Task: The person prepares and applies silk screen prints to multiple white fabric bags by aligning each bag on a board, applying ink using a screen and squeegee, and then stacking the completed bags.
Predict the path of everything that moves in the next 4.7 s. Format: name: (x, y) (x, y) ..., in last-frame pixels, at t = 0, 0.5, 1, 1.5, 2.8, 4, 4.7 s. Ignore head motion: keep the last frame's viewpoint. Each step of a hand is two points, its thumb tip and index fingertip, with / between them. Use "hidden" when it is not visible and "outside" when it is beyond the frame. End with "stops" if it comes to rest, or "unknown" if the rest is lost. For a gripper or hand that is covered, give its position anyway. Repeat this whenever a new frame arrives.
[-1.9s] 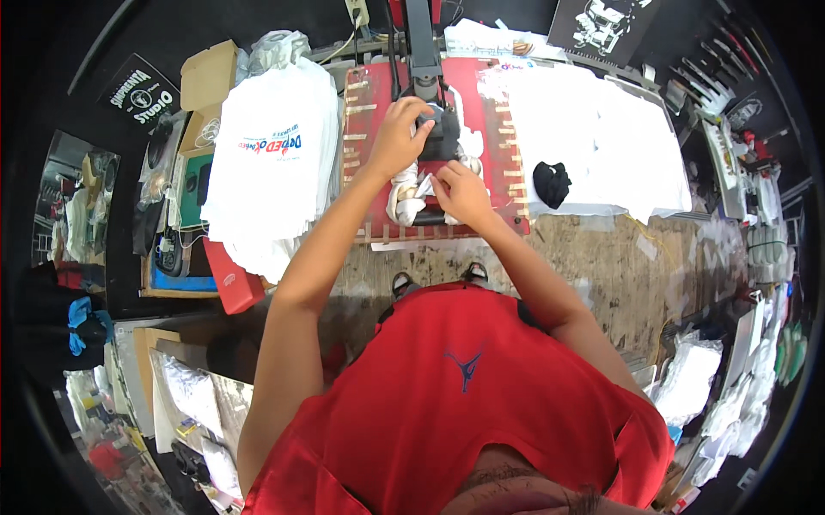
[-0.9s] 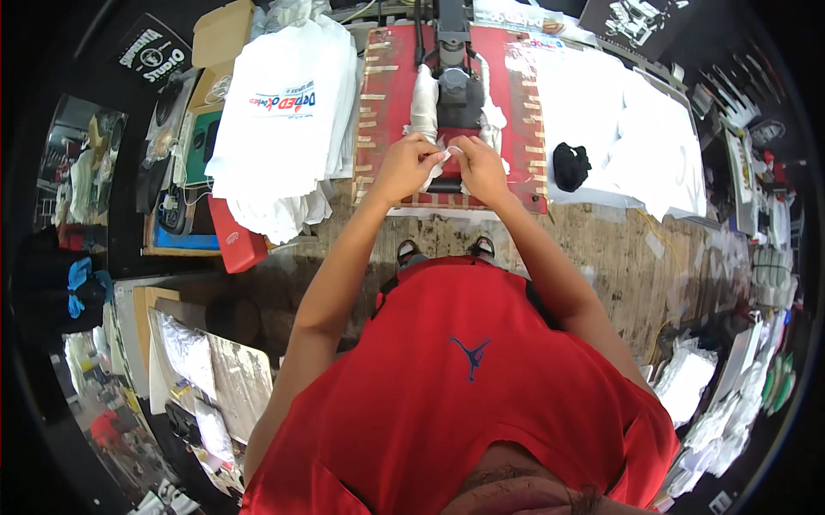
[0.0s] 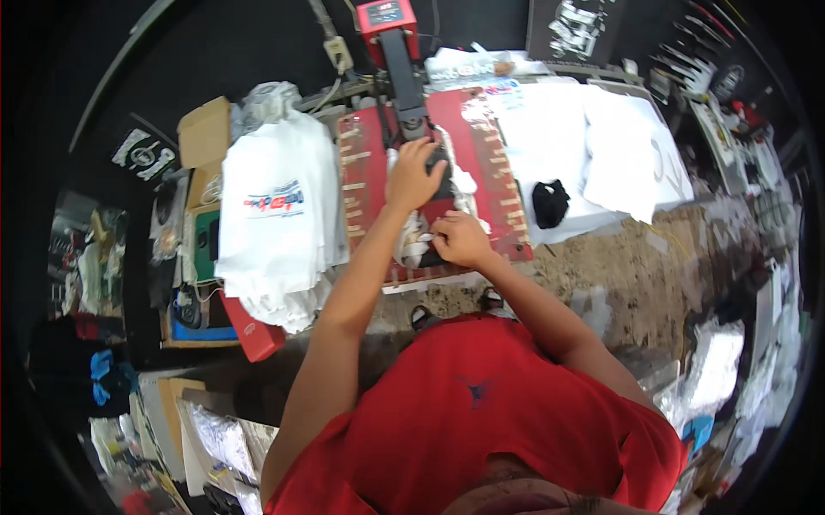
black bundled cloth: (550, 203) (550, 203) (550, 203) (550, 203) (550, 203) (540, 199) (553, 249)
left hand: (440, 159)/(431, 142) (554, 488)/(622, 485) (435, 151)/(430, 131) (430, 162)/(428, 141) (425, 146)/(406, 157) (409, 354)/(408, 354) (542, 280)/(542, 246)
right hand: (434, 233)/(435, 232) (437, 233)/(438, 230) (436, 235)/(440, 234) (426, 233)/(430, 232) (415, 263)/(431, 237) (520, 220)/(530, 187) (572, 236)/(559, 236)

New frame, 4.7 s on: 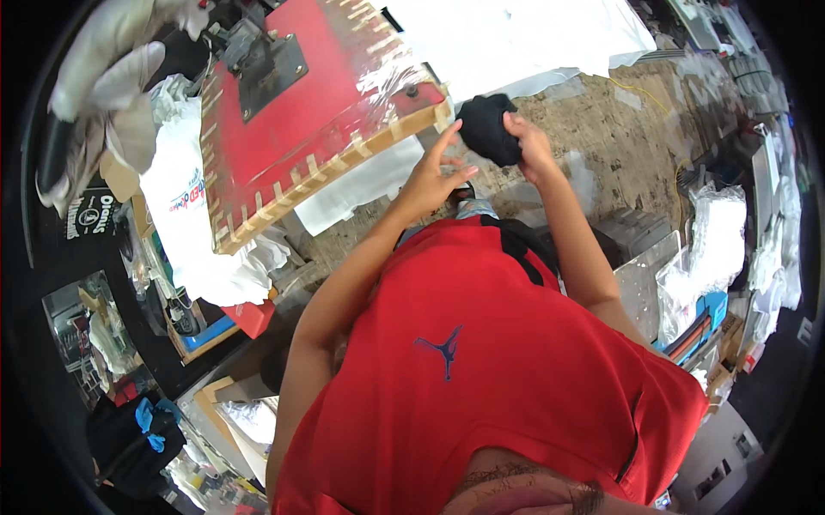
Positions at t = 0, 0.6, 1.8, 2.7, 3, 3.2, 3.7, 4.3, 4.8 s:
black bundled cloth: (490, 129) (409, 192) (354, 120) (319, 135) (360, 98) (286, 162) (355, 90) (350, 71) (357, 77)
left hand: (475, 171)/(465, 130) (421, 208)/(406, 174) (361, 179)/(345, 162) (328, 193)/(322, 192) (331, 192)/(326, 191) (332, 192)/(327, 192) (332, 193)/(326, 191) (325, 191)/(324, 189) (306, 188)/(303, 181)
right hand: (506, 109)/(493, 112) (404, 170)/(410, 162) (338, 109)/(332, 96) (319, 135)/(314, 127) (353, 107)/(349, 99) (292, 157)/(286, 151) (345, 98)/(343, 90) (341, 80)/(343, 72) (351, 87)/(347, 71)

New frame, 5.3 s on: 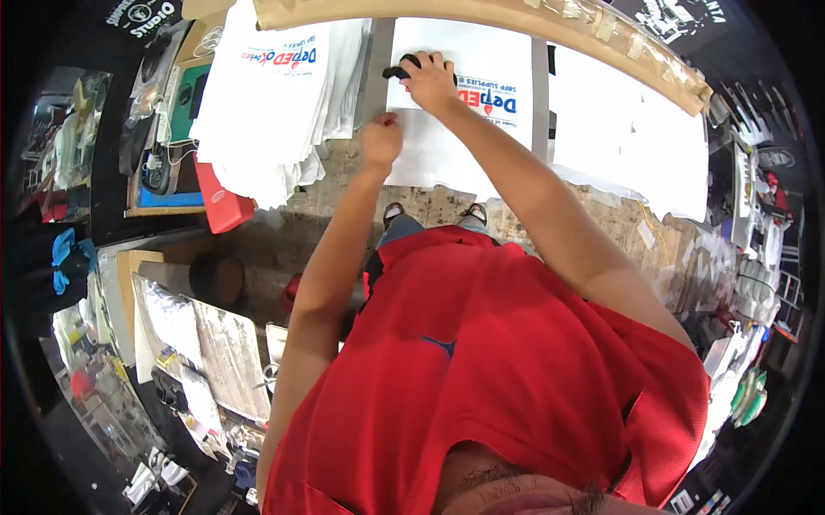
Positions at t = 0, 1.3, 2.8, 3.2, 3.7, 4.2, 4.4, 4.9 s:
black bundled cloth: (412, 67) (493, 83) (587, 140) stops
white bag with printed logo: (460, 106) (460, 106) (321, 101) (252, 85) (267, 91) stops
blank white tote bag: (670, 154) (670, 154) (670, 154) (670, 154) (670, 154) (665, 156) (673, 160) (686, 193)
left hand: (392, 119)/(395, 114) (397, 125)/(393, 110) (246, 131)/(257, 137) (203, 140)/(211, 149) (270, 161)/(272, 138) (478, 205)/(481, 180) (517, 207)/(517, 186) (598, 158)/(594, 168)
right hand: (401, 87)/(401, 72) (482, 91)/(485, 81) (404, 140)/(396, 128) (286, 90)/(303, 78) (610, 152)/(626, 158) (624, 166)/(635, 163) (649, 173)/(656, 170) (641, 188)/(641, 177)

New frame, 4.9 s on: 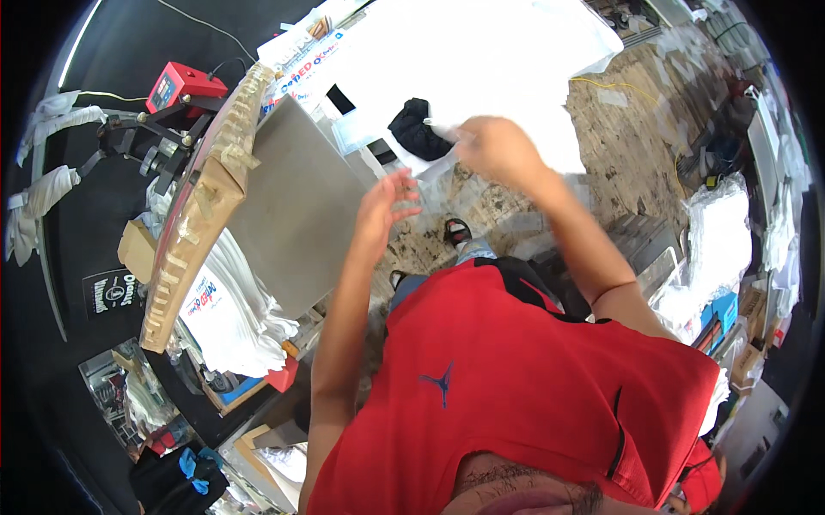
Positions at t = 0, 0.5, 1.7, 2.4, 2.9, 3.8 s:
blank white tote bag: (503, 97) (338, 223) (316, 252) (312, 231) (334, 243) (318, 229)
left hand: (391, 177)/(412, 175) (312, 228)/(316, 215) (281, 278)/(277, 269) (286, 252)/(283, 264) (288, 260)/(286, 254) (267, 232)/(263, 234)
right hand: (463, 145)/(461, 129) (384, 286)/(388, 258) (373, 202)/(375, 196) (339, 192)/(354, 175) (334, 181)/(339, 150) (347, 185)/(359, 173)

